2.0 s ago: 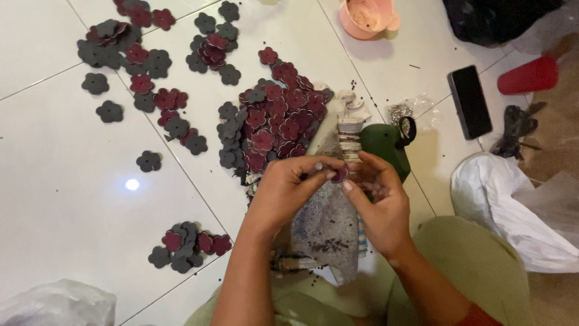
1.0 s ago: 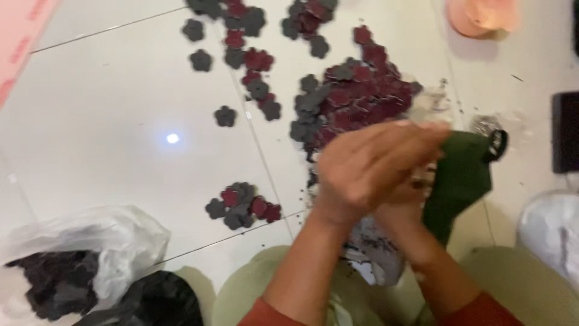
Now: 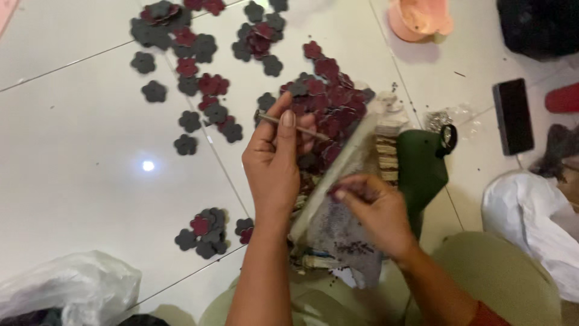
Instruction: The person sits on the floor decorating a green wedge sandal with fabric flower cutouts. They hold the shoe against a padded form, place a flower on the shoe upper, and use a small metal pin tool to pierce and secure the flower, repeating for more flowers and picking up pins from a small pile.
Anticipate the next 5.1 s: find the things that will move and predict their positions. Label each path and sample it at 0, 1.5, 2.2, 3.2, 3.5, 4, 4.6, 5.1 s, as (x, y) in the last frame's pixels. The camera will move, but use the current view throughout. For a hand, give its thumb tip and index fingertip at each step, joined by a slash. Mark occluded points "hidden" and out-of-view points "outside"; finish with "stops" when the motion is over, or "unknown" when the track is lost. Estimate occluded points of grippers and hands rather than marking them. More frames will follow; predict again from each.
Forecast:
green plastic shoe last: (421, 172) (421, 172) (412, 183) (512, 184) (397, 191) (569, 312) (414, 174) (419, 174)
thin metal punch tool: (293, 127) (330, 181) (351, 176) (361, 171) (362, 171) (366, 172) (366, 173) (359, 165)
maroon and grey flower cutout: (336, 191) (346, 186) hidden hidden hidden hidden hidden (371, 175)
left hand: (290, 117)/(290, 96) (333, 188)/(341, 172) (350, 182)/(356, 170) (353, 176)/(366, 165) (352, 175)/(347, 173) (357, 177)/(367, 168) (358, 179)/(371, 164) (365, 175)/(372, 161)
right hand: (343, 195)/(342, 187) (338, 199)/(343, 176) (384, 208)/(404, 199) (443, 253)/(483, 197) (394, 241)/(430, 187) (431, 268)/(480, 191) (390, 188)/(446, 168) (376, 183)/(385, 157)

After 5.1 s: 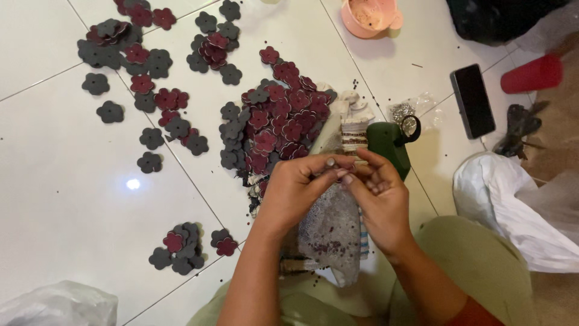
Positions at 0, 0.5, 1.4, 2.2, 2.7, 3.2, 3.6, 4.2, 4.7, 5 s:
green plastic shoe last: (389, 150) (389, 150) (389, 150) (389, 150) (389, 150) (389, 150) (376, 174) (543, 291) (375, 177) (530, 300)
thin metal punch tool: (332, 165) (289, 157) (190, 138) (291, 161) (297, 170) (305, 175) (327, 183) (336, 172) stops
maroon and grey flower cutout: (342, 174) (319, 153) (261, 100) stops
maroon and grey flower cutout: (227, 245) (227, 245) hidden (318, 179) (319, 181) (322, 186) hidden hidden hidden hidden
left hand: (339, 174)/(344, 159) (322, 150)/(314, 133) (194, 133)/(184, 112) (303, 169)/(305, 176) (302, 177)/(299, 184) (313, 183)/(315, 173) (324, 186)/(329, 176) (330, 178)/(334, 170) (330, 177)/(327, 172) (333, 177)/(337, 168)
right hand: (352, 180)/(359, 154) (343, 166)/(350, 135) (246, 263)/(237, 257) (323, 192)/(324, 169) (318, 195)/(320, 170) (326, 198)/(330, 173) (350, 198)/(390, 175) (453, 251)/(489, 191) (373, 228)/(399, 185) (450, 255)/(493, 194)

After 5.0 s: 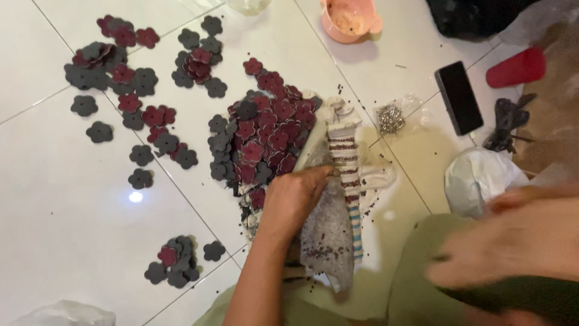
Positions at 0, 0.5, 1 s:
green plastic shoe last: (516, 297) (522, 278) (503, 198)
right hand: (443, 253)/(483, 191) (456, 260)/(486, 194) (435, 260)/(477, 176)

